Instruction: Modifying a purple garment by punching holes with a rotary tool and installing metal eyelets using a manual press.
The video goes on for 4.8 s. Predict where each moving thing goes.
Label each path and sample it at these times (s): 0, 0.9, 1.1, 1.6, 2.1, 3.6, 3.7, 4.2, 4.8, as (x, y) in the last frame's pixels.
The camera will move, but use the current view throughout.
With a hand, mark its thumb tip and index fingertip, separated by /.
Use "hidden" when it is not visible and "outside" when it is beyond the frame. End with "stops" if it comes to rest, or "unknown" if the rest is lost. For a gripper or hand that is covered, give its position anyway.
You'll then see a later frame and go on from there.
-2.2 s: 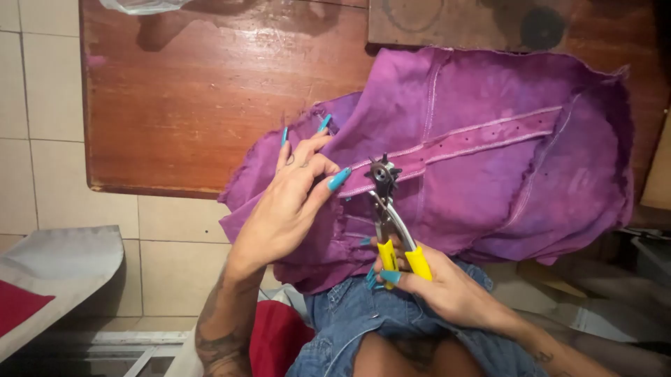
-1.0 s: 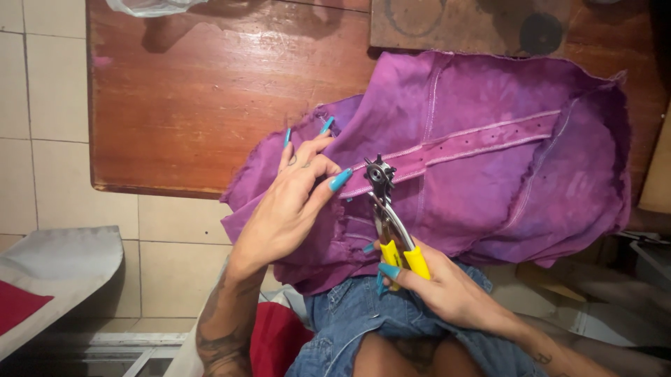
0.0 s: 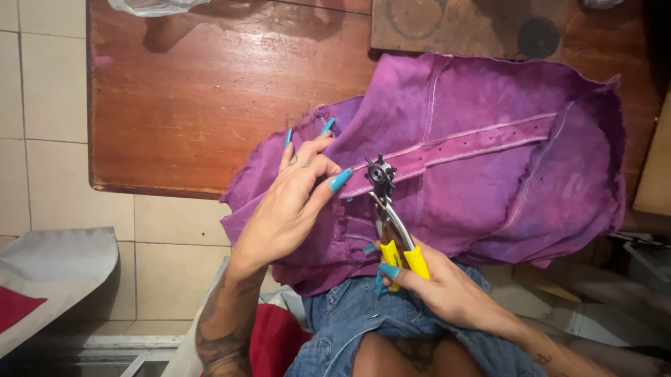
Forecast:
yellow-handled rotary hole punch: (391, 222) (389, 223) (391, 224) (391, 224) (390, 224) (395, 230) (399, 226) (406, 242) (402, 249)
left hand: (340, 179)/(337, 188) (338, 178)/(338, 187) (338, 178)/(338, 186) (340, 178)/(337, 187) (340, 178)/(338, 188) (431, 224)/(427, 235) (439, 224)/(424, 228) (448, 239)/(418, 243) (427, 313)/(435, 297)
right hand: (387, 268)/(376, 254) (385, 270)/(376, 258) (385, 270)/(381, 266) (387, 268)/(379, 262) (387, 269)/(379, 261) (405, 266)/(405, 247) (407, 268)/(406, 255) (400, 300)/(393, 277) (392, 316)/(379, 292)

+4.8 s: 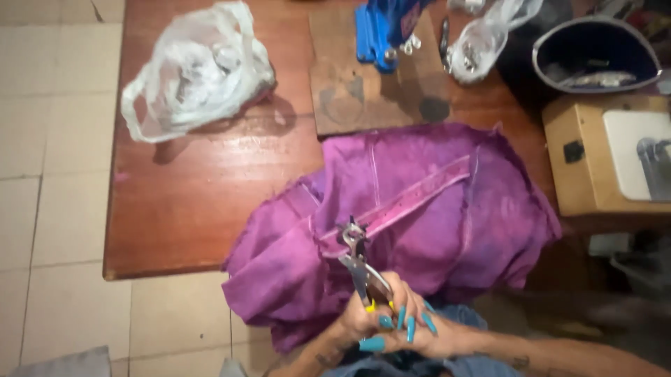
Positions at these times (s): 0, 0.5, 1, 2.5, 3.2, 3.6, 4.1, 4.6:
purple garment: (393, 222) (393, 222) (383, 216) (373, 223) (374, 204) (387, 201) (393, 199) (364, 215)
yellow-handled rotary hole punch: (365, 276) (372, 258) (385, 247) (412, 259) (534, 137) (549, 105) (577, 110) (540, 138)
left hand: (387, 319)/(397, 309) (393, 280)/(405, 267) (319, 237)/(298, 203) (296, 214)/(292, 232) (286, 244)/(327, 204) (253, 233)/(238, 191) (333, 204)/(326, 166) (282, 226)/(291, 190)
right hand: (372, 343)/(360, 328) (369, 320)/(355, 312) (388, 296)/(373, 294) (421, 310)/(400, 298) (505, 178)/(489, 165) (534, 143)/(530, 129) (583, 142)/(589, 118) (557, 154)/(554, 133)

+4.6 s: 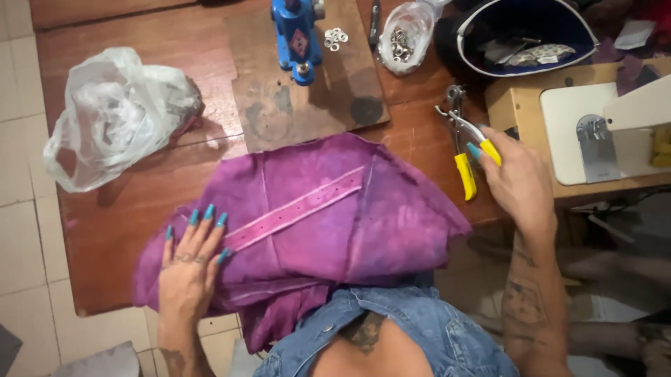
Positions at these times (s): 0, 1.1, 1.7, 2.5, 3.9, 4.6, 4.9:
purple garment: (304, 228) (297, 233) (291, 231) (310, 273) stops
yellow-handled rotary hole punch: (465, 138) (440, 98) (434, 103) stops
blue eyelet press on wooden base: (303, 68) (303, 68) (300, 61) (293, 65) (303, 115) stops
small clear bag of eyelets: (407, 37) (407, 37) (407, 37) (407, 37) (377, 42) (379, 34) (380, 39)
left hand: (219, 255)/(221, 221) (295, 231)/(291, 204) (313, 218)/(290, 198) (264, 178)/(214, 144) (300, 266)/(279, 233) (321, 200)/(329, 170) (323, 195)/(326, 172)
right hand: (482, 155)/(481, 131) (464, 98)/(455, 75) (315, 11)/(323, 7) (291, 21)/(291, 30) (383, 69)/(378, 43) (394, 24)/(388, 14) (400, 26)/(393, 11)

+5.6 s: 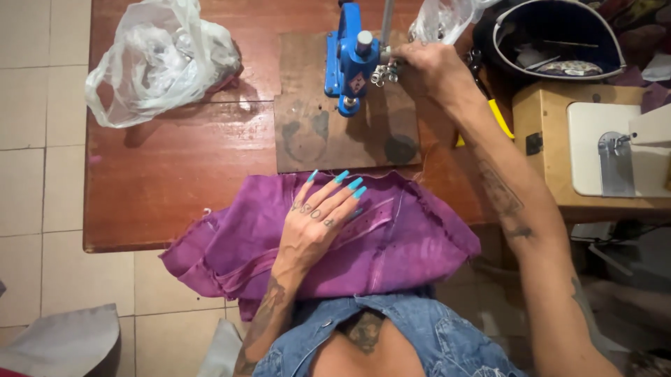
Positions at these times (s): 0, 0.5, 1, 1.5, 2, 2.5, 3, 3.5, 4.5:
purple garment: (335, 241) (335, 241) (335, 241) (335, 241) (335, 241) (317, 235) (334, 244) (333, 230) (330, 222)
metal eyelet: hidden (387, 75) (388, 74) (353, 100) stops
left hand: (349, 208)/(359, 197) (345, 208)/(353, 195) (345, 209)/(350, 196) (345, 209)/(351, 197) (356, 219)/(361, 205) (385, 227)/(373, 217) (378, 208)/(373, 191) (359, 161)/(363, 162) (343, 138)/(346, 146)
right hand: (403, 61)/(387, 55) (395, 81)/(392, 58) (391, 79)/(400, 59) (361, 100)/(388, 67) (354, 119)/(372, 80) (409, 216)/(406, 192) (410, 190)/(404, 188) (389, 151)/(387, 161) (379, 136)/(376, 137)

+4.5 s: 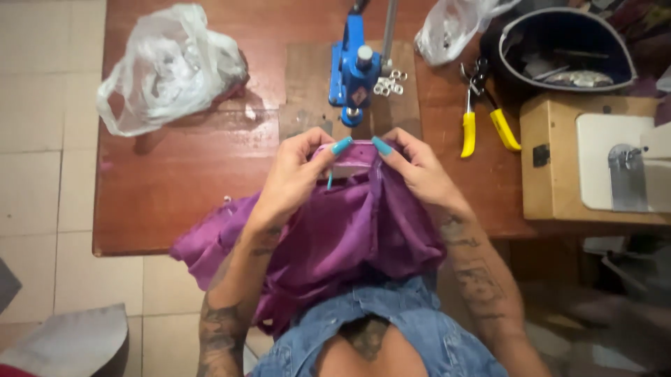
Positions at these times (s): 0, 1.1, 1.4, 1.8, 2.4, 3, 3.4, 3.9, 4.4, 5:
purple garment: (325, 232) (321, 215) (319, 215) (317, 216) (340, 224) (340, 229) (346, 225) (339, 232) (327, 232) (318, 230)
yellow-handled rotary hole punch: (482, 107) (482, 107) (482, 107) (482, 107) (482, 107) (467, 140) (494, 207) (434, 282) (393, 252) (382, 237)
left hand: (338, 150)/(342, 158) (332, 107)/(329, 117) (333, 109)/(328, 120) (335, 109)/(325, 123) (354, 169)/(358, 182) (357, 189)/(363, 196) (350, 191)/(350, 202) (348, 198)/(353, 207) (341, 203)/(349, 209) (334, 202)/(346, 204)
right hand: (376, 148)/(373, 149) (363, 96)/(374, 107) (362, 96)/(380, 113) (360, 94)/(380, 112) (473, 113)/(510, 93) (446, 170)/(483, 155) (486, 225)/(485, 228) (414, 315)/(402, 314) (377, 286)/(374, 296) (375, 268)/(378, 274)

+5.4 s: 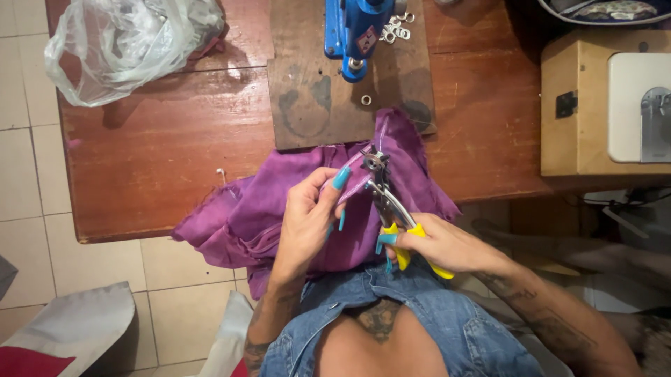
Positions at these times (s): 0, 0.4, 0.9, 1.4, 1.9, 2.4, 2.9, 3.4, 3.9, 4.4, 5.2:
purple garment: (325, 209) (325, 209) (316, 204) (327, 203) (333, 203) (329, 206) (330, 196) (341, 202) (338, 205) (325, 207) (322, 212)
yellow-handled rotary hole punch: (393, 212) (393, 211) (387, 207) (398, 210) (403, 229) (379, 235) (393, 217) (504, 145) (501, 78) stops
left hand: (340, 178)/(355, 177) (339, 177)/(354, 177) (398, 209)/(373, 201) (405, 201)/(393, 208) (403, 234)/(395, 218) (404, 256)/(385, 258) (403, 204)/(411, 213) (334, 165)/(325, 185) (315, 188)/(321, 198) (344, 210)/(350, 206) (357, 230)/(328, 245)
right hand: (390, 242)/(393, 252) (388, 239)/(394, 257) (385, 241)/(392, 253) (378, 256)/(397, 253) (372, 279)/(379, 274) (366, 286)/(357, 281) (383, 267)/(368, 265) (499, 181)/(492, 193) (505, 88)/(537, 72) (370, 136)/(366, 108) (355, 121)/(368, 113)

